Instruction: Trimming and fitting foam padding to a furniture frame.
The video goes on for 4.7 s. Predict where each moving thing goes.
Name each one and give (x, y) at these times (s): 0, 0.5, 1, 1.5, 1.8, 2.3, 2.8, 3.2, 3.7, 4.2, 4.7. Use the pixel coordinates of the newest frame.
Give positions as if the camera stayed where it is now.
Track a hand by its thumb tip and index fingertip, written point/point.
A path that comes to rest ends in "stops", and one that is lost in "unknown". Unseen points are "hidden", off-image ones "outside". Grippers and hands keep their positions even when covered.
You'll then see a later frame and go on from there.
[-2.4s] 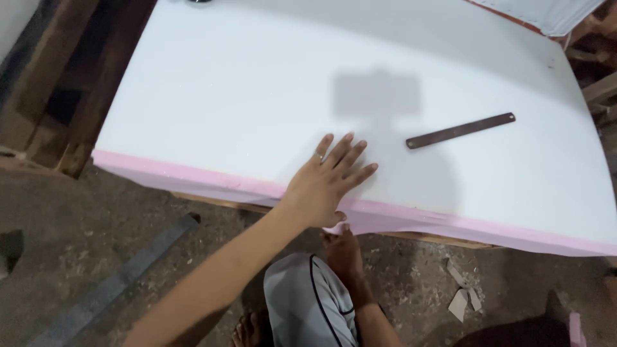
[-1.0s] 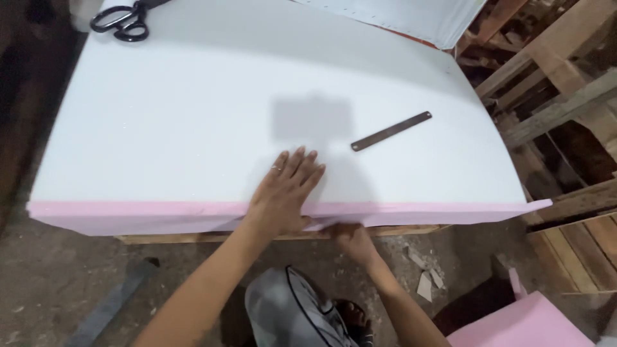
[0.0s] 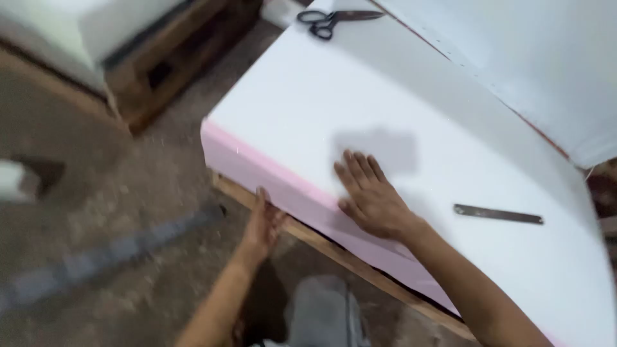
long pink foam strip: (362, 236) (338, 208) (328, 209) (317, 200) (312, 198) (414, 278) stops
left hand: (258, 183)/(277, 181) (263, 183)/(272, 181) (243, 166)/(233, 169) (195, 125)/(188, 118) (200, 126)/(215, 114) (247, 145)/(209, 140) (260, 163)/(220, 151) (308, 177)/(305, 143) (358, 218)/(366, 206) (396, 262)/(414, 230) (378, 242)/(395, 222)
right hand: (335, 196)/(341, 157) (276, 152)/(273, 116) (272, 151)/(266, 114) (271, 143)/(267, 106) (268, 151)/(269, 109) (309, 125)/(297, 104) (334, 176)/(330, 146) (373, 189)/(369, 158) (375, 233)/(388, 203) (428, 272)/(445, 245) (482, 263)/(495, 238)

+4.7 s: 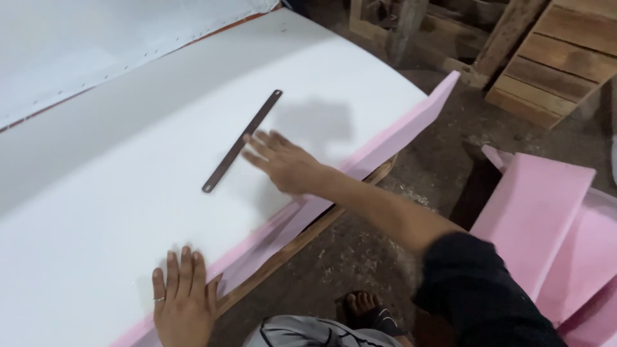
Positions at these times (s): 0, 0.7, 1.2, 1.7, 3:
metal saw blade: (242, 141) (255, 120) (229, 125) (436, 53) outside
left hand: (215, 278)/(198, 256) (189, 296)/(127, 289) (189, 277)/(118, 269) (238, 216)/(207, 203) outside
right hand: (268, 174)/(247, 154) (259, 129)/(247, 118) (233, 112)/(229, 108) (487, 35)/(461, 37) outside

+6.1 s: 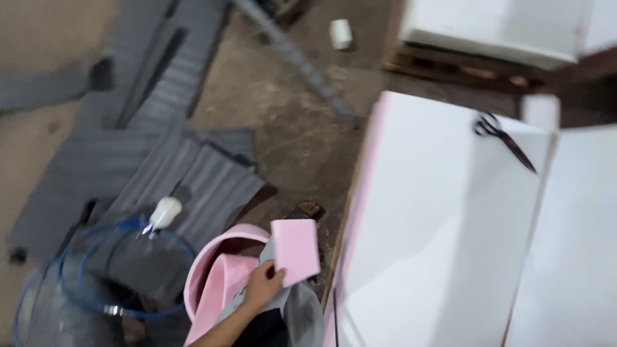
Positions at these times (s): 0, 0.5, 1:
small pink foam offcut: (295, 250) (243, 296) (231, 283)
left hand: (281, 271)/(278, 269) (239, 318)/(240, 320) (223, 314)/(222, 317)

